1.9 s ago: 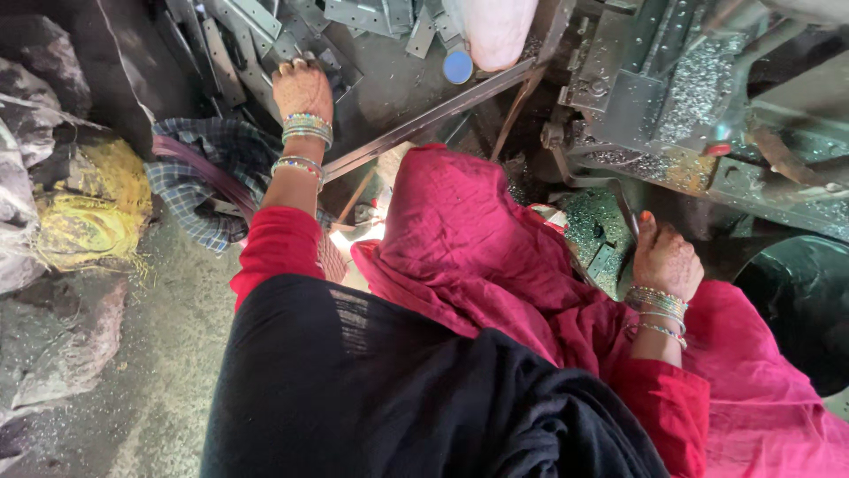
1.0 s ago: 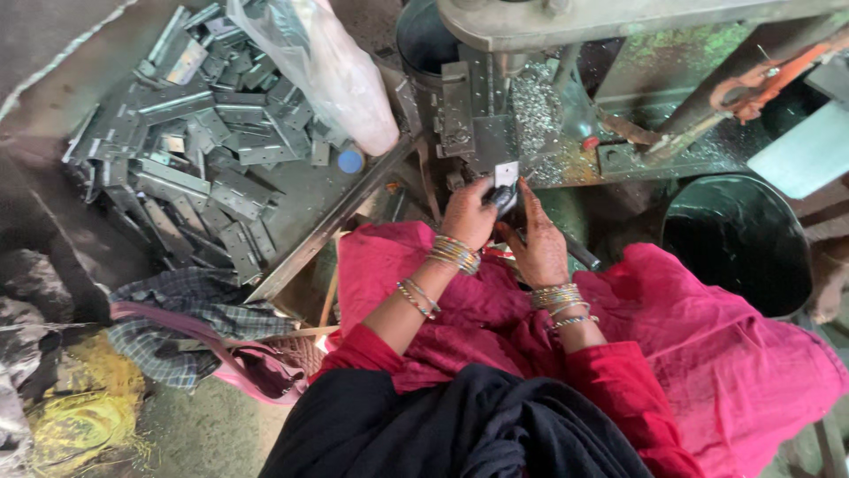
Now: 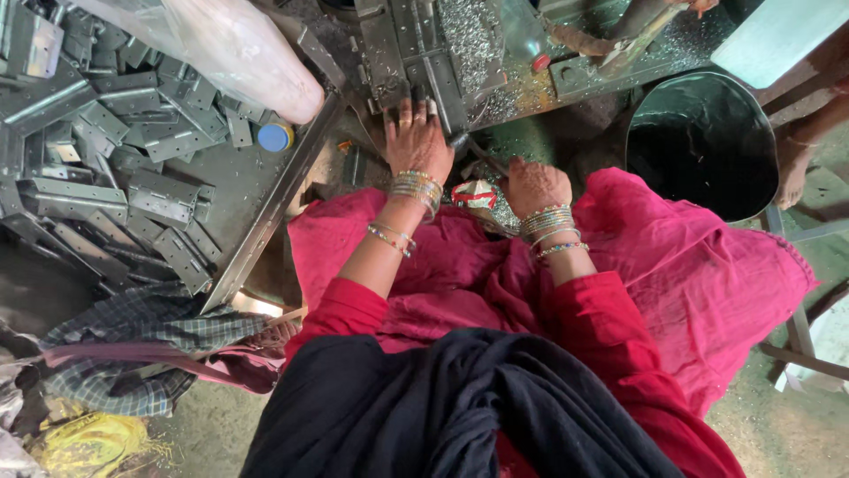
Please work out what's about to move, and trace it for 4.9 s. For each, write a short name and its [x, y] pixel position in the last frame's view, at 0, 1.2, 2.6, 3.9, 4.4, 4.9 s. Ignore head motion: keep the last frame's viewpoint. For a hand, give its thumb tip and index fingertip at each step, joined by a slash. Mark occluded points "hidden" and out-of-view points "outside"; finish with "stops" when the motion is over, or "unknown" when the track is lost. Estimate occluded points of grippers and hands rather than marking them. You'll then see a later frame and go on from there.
bent metal lever handle: [496, 163] [478, 138] [487, 152] [479, 155] [488, 153] [475, 144]
steel hinge: [435, 96] [430, 60] [428, 50] [430, 82] [420, 28] [438, 73]
left hand: [452, 139]/[428, 101] [433, 96]/[426, 88] [428, 85]/[421, 82] [442, 137]/[423, 102] [443, 63]/[439, 35] [440, 108]/[430, 87]
right hand: [497, 179]/[516, 169] [495, 143]/[525, 166] [499, 153]/[525, 175] [485, 159]/[516, 158] [490, 155]/[515, 160] [486, 149]/[518, 162]

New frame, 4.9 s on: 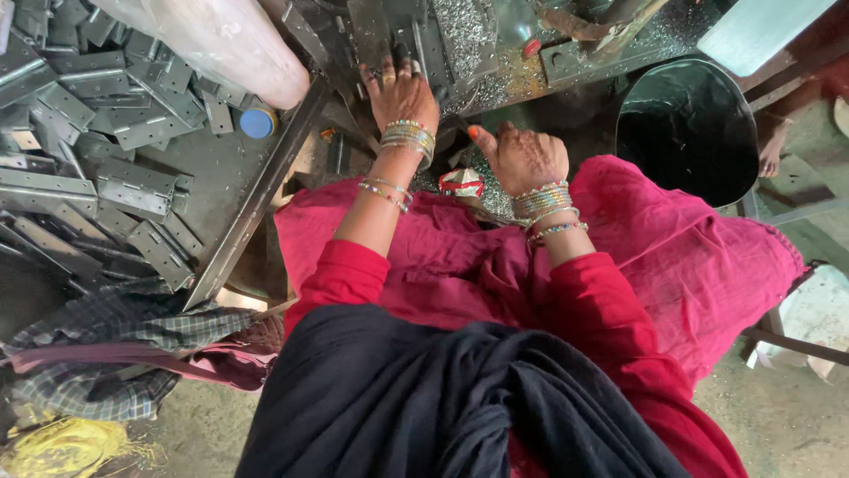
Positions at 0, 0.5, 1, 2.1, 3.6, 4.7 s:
small yellow bottle with blue cap: [259, 121] [259, 121] [259, 121] [259, 121] [211, 197] [218, 187]
bent metal lever handle: [464, 129] [478, 140] [474, 139] [474, 137] [473, 149] [471, 134]
steel hinge: [422, 53] [416, 47] [404, 28] [372, 20] hidden hidden
steel hinge: [134, 187] [134, 187] [134, 187] [134, 187] [104, 165] [398, 40]
left hand: [426, 90]/[414, 68] [417, 83]/[409, 61] [411, 74]/[405, 60] [392, 36]/outside [155, 174]/[144, 162] [419, 85]/[403, 55]
right hand: [475, 133]/[508, 146] [491, 140]/[514, 162] [491, 143]/[513, 164] [491, 144]/[511, 161] [484, 154]/[508, 159] [481, 127]/[512, 151]

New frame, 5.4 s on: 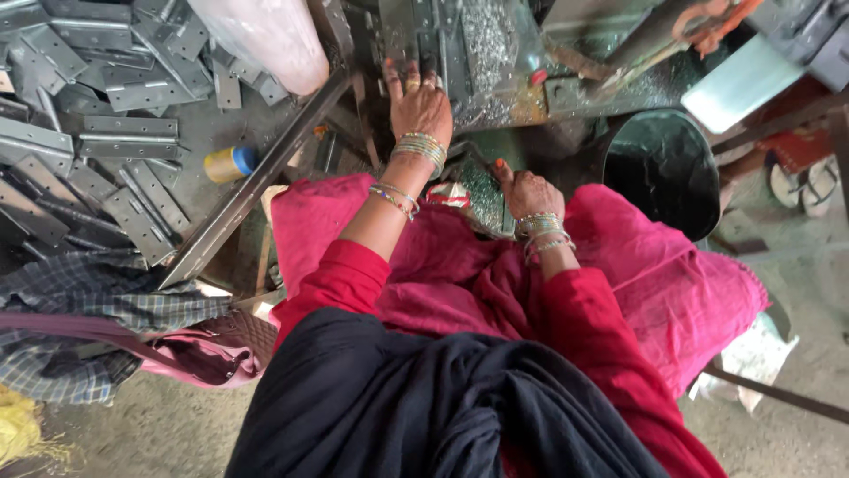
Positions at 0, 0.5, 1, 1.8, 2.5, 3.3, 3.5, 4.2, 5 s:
bent metal lever handle: [486, 161] [481, 161] [481, 156] [495, 152] [491, 155] [493, 151] [503, 161] [490, 166] [490, 151]
steel hinge: [442, 56] [433, 43] [441, 28] [455, 79] [451, 73] [448, 65] [456, 49] [447, 48] [444, 46]
left hand: [438, 93]/[434, 82] [435, 91]/[433, 85] [431, 56]/[430, 50] [453, 133]/[445, 94] [451, 112]/[439, 88] [443, 101]/[440, 97] [451, 85]/[442, 76] [439, 68]/[436, 60] [439, 57]/[431, 47]
right hand: [501, 158]/[518, 181] [499, 161]/[517, 188] [501, 155]/[518, 179] [506, 152]/[526, 161] [504, 156]/[522, 167] [511, 156]/[532, 177] [511, 155]/[534, 180] [506, 165]/[526, 190] [507, 156]/[530, 183]

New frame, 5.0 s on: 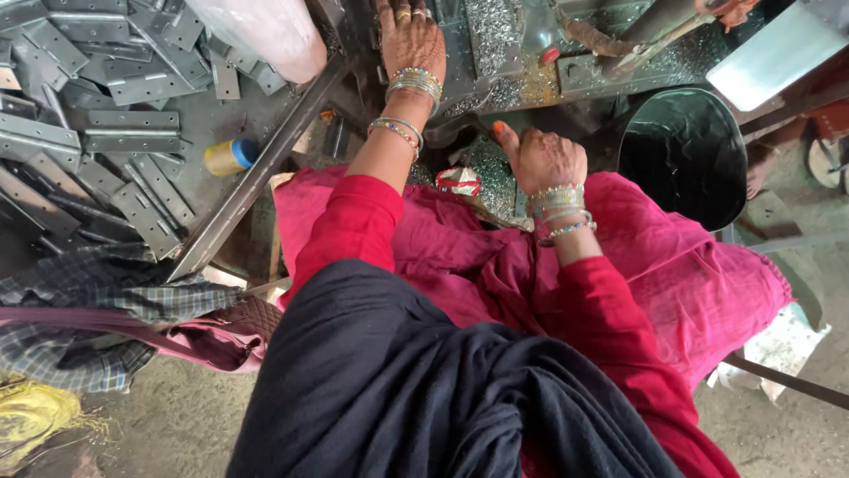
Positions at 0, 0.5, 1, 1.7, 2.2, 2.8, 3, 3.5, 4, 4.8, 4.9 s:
bent metal lever handle: [487, 129] [484, 123] [482, 126] [494, 150] [492, 146] [482, 142] [477, 155] [488, 154] [500, 153] [487, 144] [481, 143]
steel hinge: [435, 16] hidden hidden [231, 127] hidden hidden hidden hidden hidden hidden hidden
steel hinge: [154, 204] [154, 204] [154, 204] [154, 204] [59, 194] [104, 181] [184, 135] [485, 151] [446, 98] [439, 31] [428, 34]
left hand: [431, 29]/[422, 18] [422, 39]/[420, 32] [420, 27]/[415, 18] [244, 145]/[218, 127] [134, 219]/[72, 201] [118, 206]/[91, 189] [194, 160]/[164, 153] [485, 160]/[479, 133] [423, 80]/[424, 72] [442, 77]/[425, 38] [436, 77]/[425, 44]
right hand: [504, 133]/[531, 161] [500, 130]/[528, 158] [499, 129]/[524, 155] [505, 142]/[528, 153] [506, 143]/[532, 160] [496, 147]/[519, 155] [487, 154]/[503, 145] [490, 175]/[490, 147] [508, 147]/[520, 123] [493, 150]/[522, 168] [490, 152]/[517, 172]

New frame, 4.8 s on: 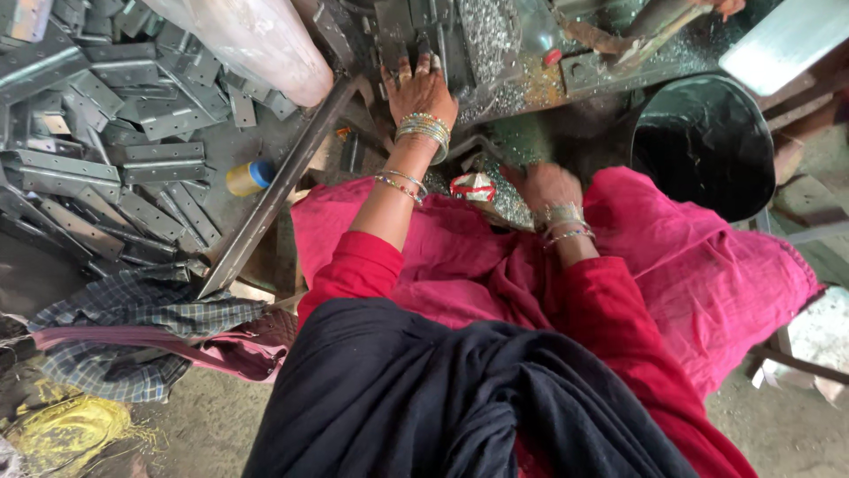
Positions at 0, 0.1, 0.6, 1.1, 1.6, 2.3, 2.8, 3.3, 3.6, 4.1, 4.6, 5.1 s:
steel hinge: [444, 56] [435, 59] [439, 34] [438, 33] [436, 31] [434, 28] [435, 26] [427, 8] [453, 57] [434, 19] [443, 92] [445, 57]
left hand: [449, 97]/[431, 63] [443, 98]/[431, 68] [444, 70]/[434, 66] [439, 59]/[434, 49] [432, 62]/[428, 40] [424, 46]/[424, 27] [423, 54]/[425, 41] [422, 35]/[421, 22] [461, 108]/[436, 65] [460, 66]/[446, 34] [447, 135]/[438, 97] [444, 91]/[436, 71]
right hand: [500, 162]/[530, 178] [497, 164]/[526, 182] [509, 149]/[533, 171] [500, 134]/[532, 158] [505, 141]/[532, 167] [504, 156]/[530, 179] [501, 159]/[529, 184] [507, 159]/[527, 182] [502, 156]/[532, 167] [502, 164]/[528, 174] [506, 160]/[530, 175] [513, 161]/[538, 188]

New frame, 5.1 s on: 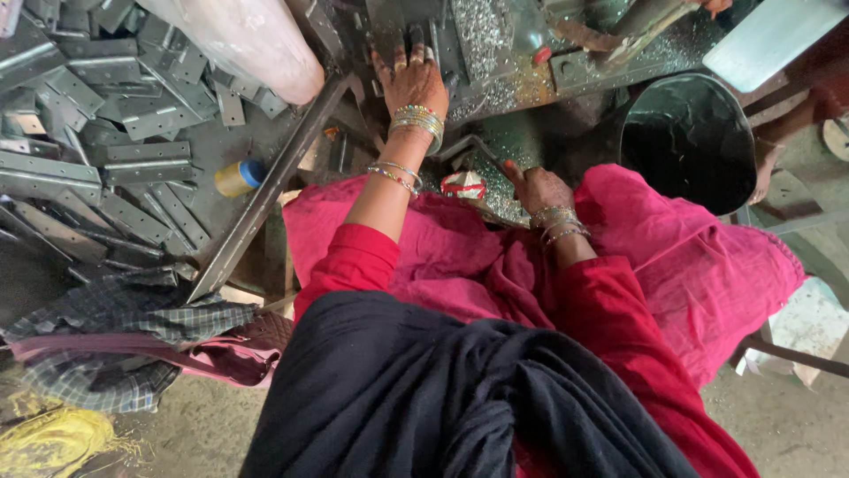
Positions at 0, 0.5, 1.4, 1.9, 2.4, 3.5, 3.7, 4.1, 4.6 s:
bent metal lever handle: [491, 157] [486, 129] [478, 130] [487, 144] [483, 151] [473, 155] stops
steel hinge: [431, 46] [437, 46] [432, 39] [429, 23] [408, 21] hidden hidden hidden hidden
steel hinge: hidden hidden hidden hidden hidden [130, 216] [130, 209] [132, 221] [162, 190]
left hand: [432, 81]/[423, 61] [436, 75]/[428, 68] [430, 72]/[425, 67] [421, 49]/[418, 45] [418, 31]/[412, 14] [153, 221]/[134, 216] [155, 209]/[134, 205] [174, 223]/[131, 209] [188, 191]/[161, 190]
right hand: [502, 153]/[527, 180] [498, 130]/[529, 156] [494, 132]/[523, 156] [497, 142]/[522, 165] [499, 159]/[519, 180] [483, 157]/[508, 158] [484, 154]/[510, 156] [486, 150]/[514, 156] [483, 154]/[505, 153]

